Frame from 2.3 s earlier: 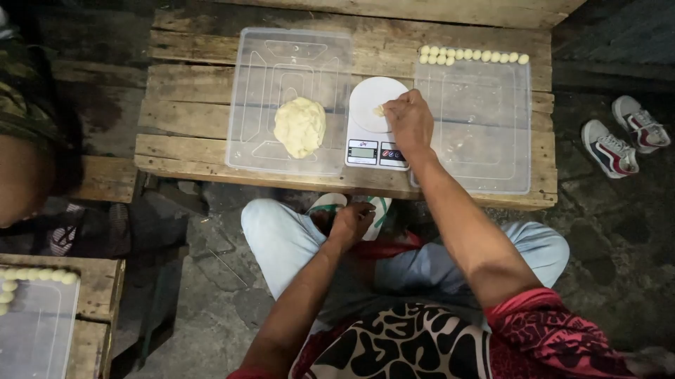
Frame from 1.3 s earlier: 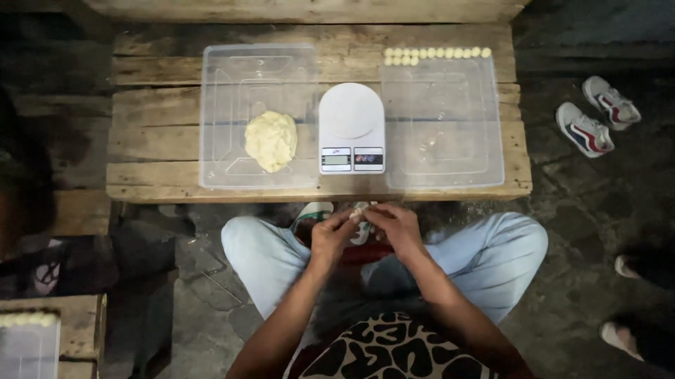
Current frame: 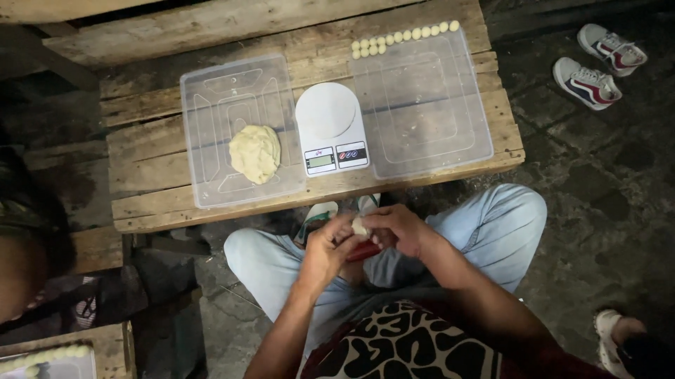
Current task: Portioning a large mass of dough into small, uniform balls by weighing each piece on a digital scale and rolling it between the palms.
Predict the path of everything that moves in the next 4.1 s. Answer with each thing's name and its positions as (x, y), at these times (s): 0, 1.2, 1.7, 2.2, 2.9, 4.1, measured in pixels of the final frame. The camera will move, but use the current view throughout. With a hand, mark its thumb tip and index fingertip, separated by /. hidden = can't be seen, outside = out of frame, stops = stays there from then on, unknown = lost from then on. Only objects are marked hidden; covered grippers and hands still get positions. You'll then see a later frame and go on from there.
small pale dough ball: (360, 226) hidden hidden hidden (325, 196) (343, 189)
left hand: (363, 239)/(357, 218) (323, 205)/(344, 192) (346, 196)/(350, 171) (301, 214)/(324, 236) (308, 179)/(332, 160) (351, 198)/(341, 177)
right hand: (364, 220)/(366, 223) (333, 221)/(316, 175) (307, 259)/(283, 220) (322, 227)/(307, 187) (363, 166)/(334, 122) (350, 189)/(348, 176)

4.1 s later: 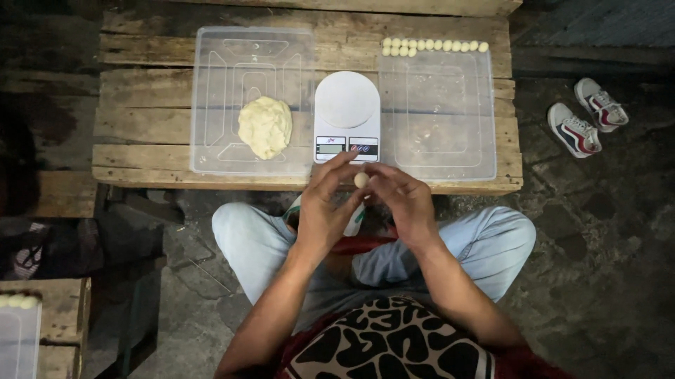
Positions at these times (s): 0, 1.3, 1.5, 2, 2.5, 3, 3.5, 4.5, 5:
small pale dough ball: (362, 180) (421, 53) stops
left hand: (369, 190)/(365, 167) (257, 191)/(248, 174) (258, 192)/(250, 176) (263, 187)/(259, 188) (276, 177)/(269, 168) (287, 183)/(279, 175) (283, 180)/(278, 180) (291, 178)/(288, 180) (294, 175)/(291, 167)
right hand: (369, 181)/(367, 169) (427, 68)/(437, 52) (426, 70)/(436, 50) (430, 89)/(437, 86) (349, 134)/(345, 134) (261, 157)/(279, 144) (269, 151)/(280, 147) (280, 158)/(285, 152) (304, 165)/(309, 160)

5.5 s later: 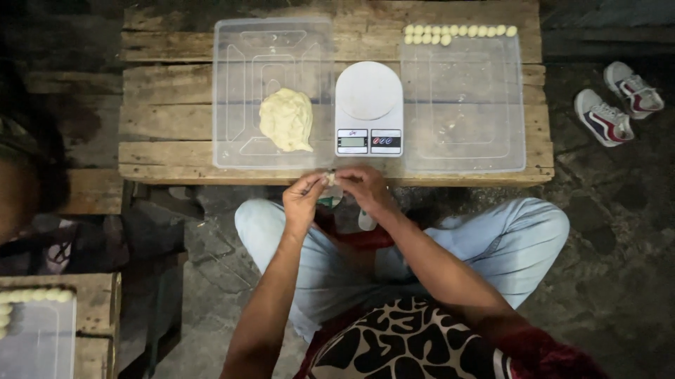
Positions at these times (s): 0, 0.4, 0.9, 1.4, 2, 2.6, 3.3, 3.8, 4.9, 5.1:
small pale dough ball: (330, 179) (337, 183) (362, 134) (364, 94) (362, 90) (362, 90) (362, 90) (362, 90) (398, 188) (405, 206)
left hand: (327, 182)/(327, 175) (331, 187)/(330, 180) (325, 181)/(329, 175) (322, 180)/(328, 175) (323, 178)/(328, 175) (317, 177)/(324, 179) (310, 175)/(317, 172) (311, 174)/(317, 172) (388, 155)/(387, 156) (408, 213)/(403, 202)
right hand: (340, 179)/(339, 174) (343, 189)/(345, 177) (365, 140)/(367, 131) (371, 101)/(365, 93) (349, 123)/(352, 120) (301, 156)/(308, 147) (368, 88)/(364, 86) (383, 82)/(377, 82) (403, 203)/(402, 188) (411, 218)/(413, 203)

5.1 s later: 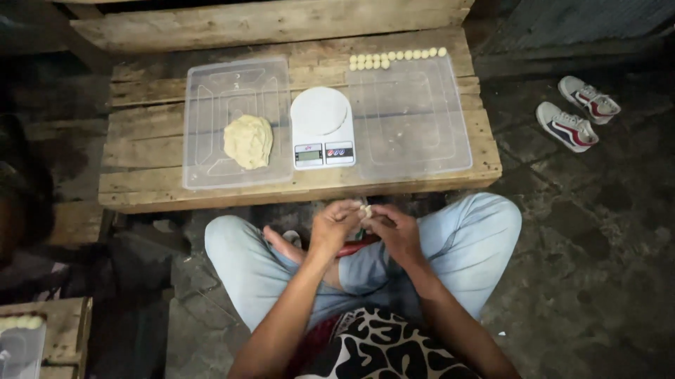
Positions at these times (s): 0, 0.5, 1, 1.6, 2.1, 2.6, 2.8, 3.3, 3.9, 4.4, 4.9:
small pale dough ball: (365, 212) (363, 242) hidden hidden hidden hidden hidden hidden hidden (336, 197) (388, 109)
left hand: (363, 213)/(360, 206) (349, 240)/(356, 244) (339, 244)/(350, 222) (297, 256)/(339, 244) (302, 239)/(324, 212) (323, 253)/(336, 243) (326, 247)/(353, 218) (326, 223)/(341, 213) (342, 226)/(354, 220) (318, 187)/(340, 189) (336, 199)/(353, 204)
right hand: (366, 218)/(370, 205) (365, 257)/(370, 242) (336, 273)/(330, 237) (303, 311)/(277, 258) (308, 302)/(298, 260) (315, 276)/(314, 232) (308, 299)/(292, 256) (313, 264)/(301, 218) (323, 221)/(312, 187) (338, 202)/(337, 192) (395, 104)/(389, 104)

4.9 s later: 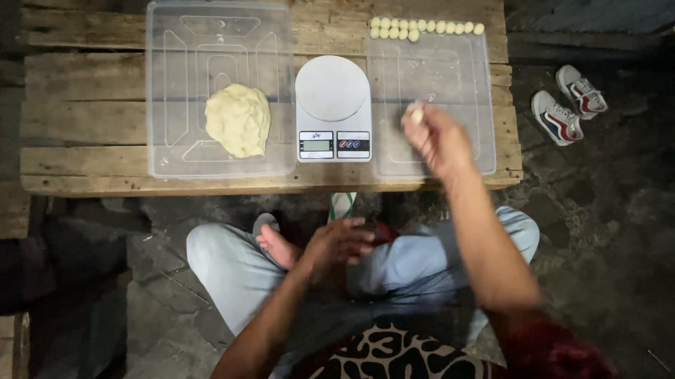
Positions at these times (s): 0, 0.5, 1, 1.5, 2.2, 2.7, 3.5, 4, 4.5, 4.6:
small pale dough ball: (418, 115) (427, 38) (416, 42) stops
small pale dough piece: hidden hidden hidden hidden hidden hidden hidden (256, 159) (298, 186) (343, 170)
left hand: (348, 218)/(361, 219) (355, 223)/(364, 220) (355, 224)/(364, 220) (355, 224)/(365, 219) (354, 224)/(352, 223) (247, 186)/(226, 175) (255, 182)/(244, 179) stops
right hand: (428, 110)/(418, 107) (444, 41)/(445, 36) (435, 56)/(448, 34) (426, 65)/(438, 36) (415, 106)/(440, 80) (257, 184)/(267, 161) (249, 159)/(261, 152) (256, 166)/(258, 158) (304, 189)/(302, 180) (348, 175)/(344, 167)

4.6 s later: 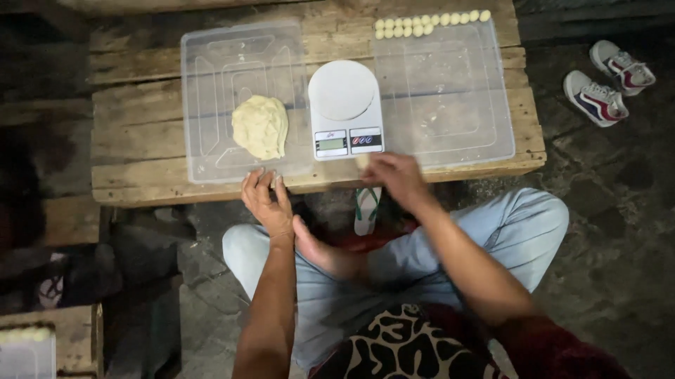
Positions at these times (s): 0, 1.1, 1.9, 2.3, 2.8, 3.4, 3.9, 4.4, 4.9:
small pale dough piece: (362, 161) (351, 88) (340, 96) (347, 95) (347, 93) (337, 98) stops
right hand: (367, 166)/(364, 159) (360, 89)/(356, 88) (343, 97)/(349, 92) (356, 93)/(359, 91) (355, 92)/(357, 91) (356, 82)/(358, 80) (274, 162)/(281, 147) (276, 156)/(278, 148) (336, 105)/(338, 97)

